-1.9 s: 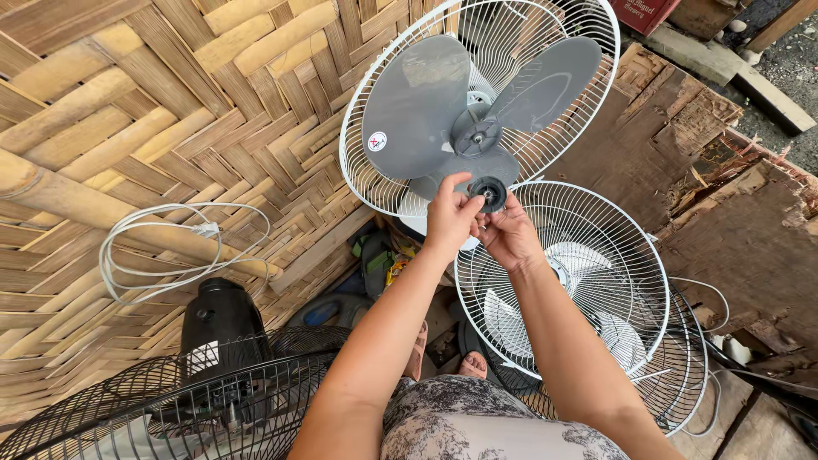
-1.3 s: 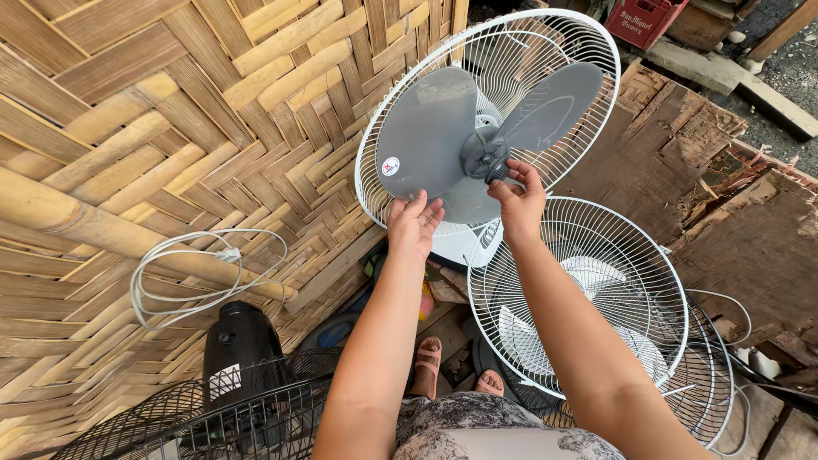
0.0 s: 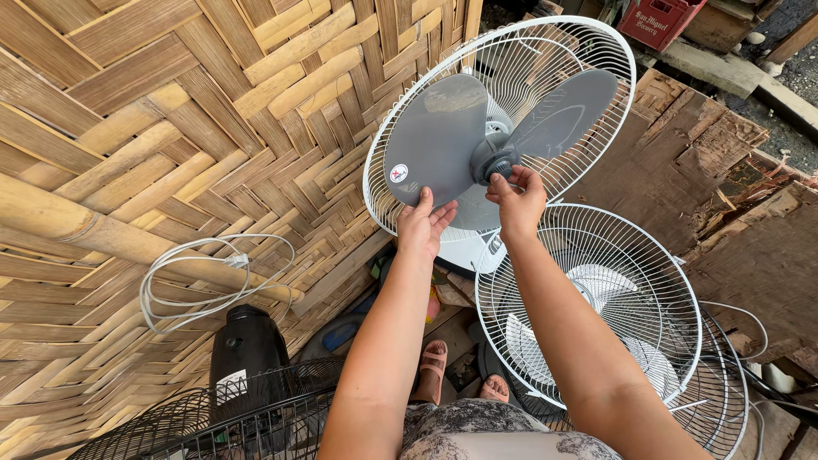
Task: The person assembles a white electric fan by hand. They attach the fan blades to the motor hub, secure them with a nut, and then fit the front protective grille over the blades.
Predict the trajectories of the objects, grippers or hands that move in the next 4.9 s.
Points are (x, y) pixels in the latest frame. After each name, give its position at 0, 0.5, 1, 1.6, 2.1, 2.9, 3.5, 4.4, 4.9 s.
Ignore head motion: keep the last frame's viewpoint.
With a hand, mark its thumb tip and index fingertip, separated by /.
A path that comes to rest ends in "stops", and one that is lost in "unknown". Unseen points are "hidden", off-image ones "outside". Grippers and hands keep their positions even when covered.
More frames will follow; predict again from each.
right hand: (496, 176)/(512, 168) (515, 163)/(512, 177) (489, 179)/(509, 166) (492, 179)/(510, 167) (489, 182)/(508, 165) (504, 177)/(522, 168) (494, 175)/(513, 166) (501, 188)/(518, 160) (498, 188)/(514, 160)

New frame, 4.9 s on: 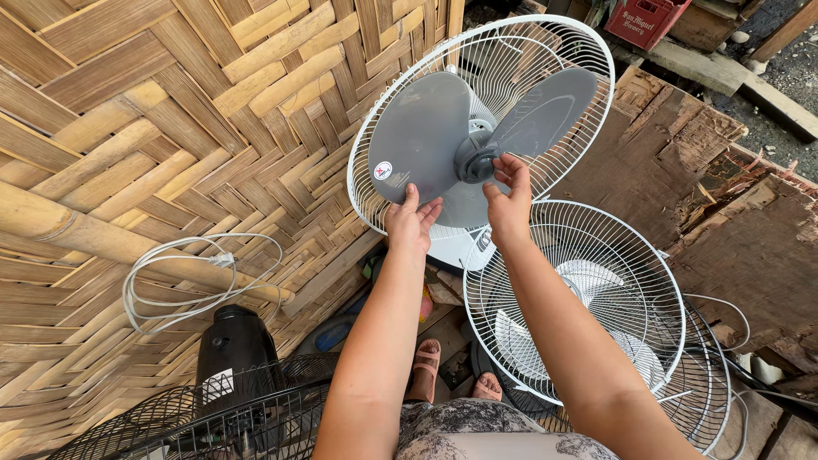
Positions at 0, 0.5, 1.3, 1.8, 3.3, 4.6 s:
left hand: (411, 183)/(418, 189) (409, 185)/(416, 192) (410, 185)/(418, 192) (411, 183)/(418, 188) (414, 183)/(420, 182) (443, 145)/(443, 139)
right hand: (487, 186)/(503, 159) (489, 191)/(503, 161) (483, 178)/(491, 165) (491, 169)/(498, 169) (490, 160)/(483, 172) (515, 223)/(508, 224)

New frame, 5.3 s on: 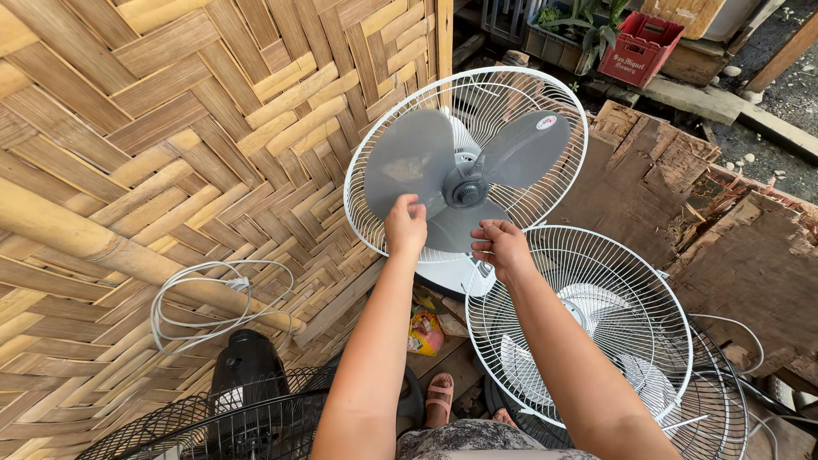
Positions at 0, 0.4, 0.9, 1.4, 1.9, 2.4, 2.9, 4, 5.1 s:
dark gray round blade nut: (468, 193) (470, 194) (465, 188) (465, 186) (475, 188) (472, 182) (471, 185) (463, 187) (490, 192)
gray three-blade fan propeller: (464, 184) (465, 185) (459, 179) (459, 178) (467, 180) (466, 174) (467, 179) (461, 180) (485, 185)
left hand: (424, 208)/(416, 198) (430, 189)/(415, 180) (395, 179)/(398, 175) (408, 162)/(399, 164) (407, 199)/(406, 193) (405, 199)/(406, 200) (408, 187)/(403, 186) (411, 184)/(405, 180) (473, 185)/(463, 159)
right hand: (487, 224)/(481, 223) (478, 201)/(472, 213) (457, 191)/(465, 210) (459, 199)/(469, 213) (493, 179)/(469, 206) (484, 174)/(470, 203) (466, 196)/(481, 208) (465, 209)/(485, 204) (515, 266)/(524, 268)

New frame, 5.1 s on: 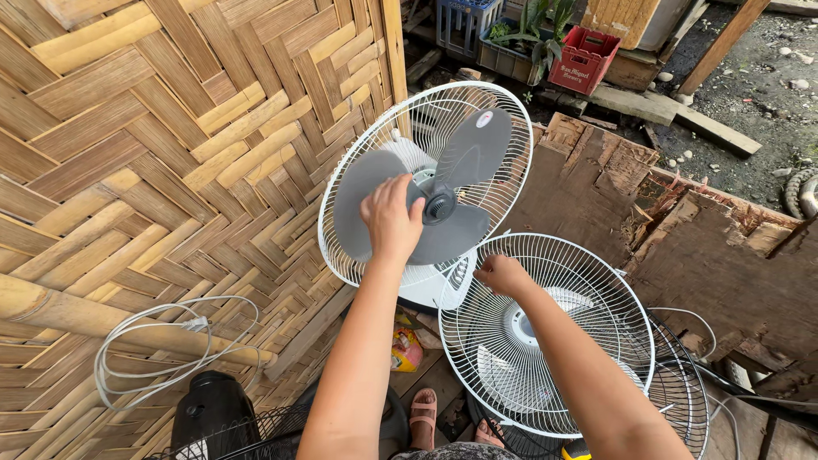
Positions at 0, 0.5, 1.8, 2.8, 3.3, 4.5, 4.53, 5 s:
gray three-blade fan propeller: (435, 199) (424, 203) (412, 183) stops
white front fan grille: (546, 332) (546, 332) (523, 314) (526, 319) (536, 315) (579, 232) (574, 230) (565, 224)
left hand: (422, 201)/(409, 176) (419, 253)/(395, 212) (458, 341)/(455, 321) (528, 376)/(531, 355) (609, 419)/(622, 387) (467, 191)/(476, 207) (460, 193)/(469, 208) (448, 207)/(459, 178)
right hand: (474, 274)/(483, 276) (490, 285)/(500, 285) (557, 390)/(571, 368) (614, 391)/(648, 373) (634, 375)/(657, 357) (651, 320)/(601, 308) (652, 322)/(601, 308) (651, 328)/(611, 315)

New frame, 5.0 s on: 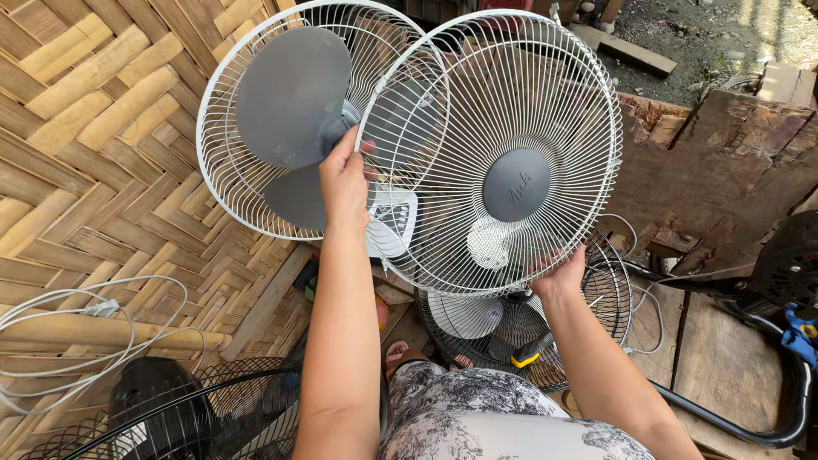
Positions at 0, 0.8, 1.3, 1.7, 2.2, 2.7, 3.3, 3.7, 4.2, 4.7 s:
white front fan grille: (496, 160) (494, 159) (377, 145) (337, 148) (342, 144) (338, 145) (341, 149) (340, 147) (333, 148) (331, 145)
left hand: (359, 155)/(364, 122) (335, 155)/(345, 153) (159, 201)/(201, 216) (148, 150)/(160, 151) (186, 133)/(180, 123) (188, 131)/(183, 120) (195, 137)/(184, 125) (193, 150)/(181, 136) (208, 229)/(220, 217) (205, 223)/(224, 217)
right hand: (586, 247)/(552, 242) (559, 257)/(521, 253) (465, 223)/(441, 211) (442, 195)/(418, 187) (432, 200)/(409, 191) (419, 201)/(396, 191) (421, 204)/(403, 203) (428, 199)/(418, 210) (454, 122)/(448, 121) (446, 120)/(432, 125)

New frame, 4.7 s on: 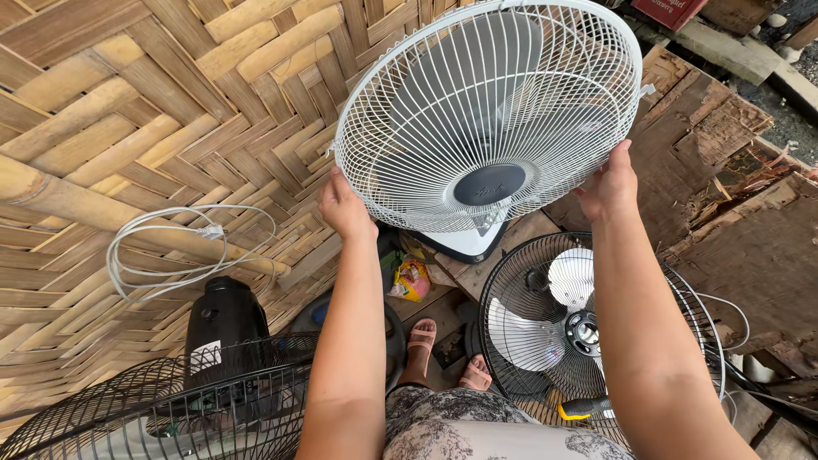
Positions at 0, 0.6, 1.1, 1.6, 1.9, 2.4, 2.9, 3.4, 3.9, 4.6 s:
left hand: (334, 171)/(351, 168) (335, 174)/(347, 170) (337, 183)/(336, 171) (341, 180)/(342, 170) (335, 179)/(345, 172) (328, 184)/(341, 175) (408, 119)/(381, 92) (644, 68)/(638, 64) (634, 80)/(626, 73) (620, 80)/(613, 77)
right hand: (630, 142)/(601, 137) (635, 138)/(612, 137) (639, 133)/(610, 136) (639, 132)/(613, 135) (636, 132)/(611, 136) (636, 136)/(606, 135) (636, 109)/(646, 101) (593, 137)/(642, 97) (571, 153)/(635, 96) (580, 146)/(622, 92)

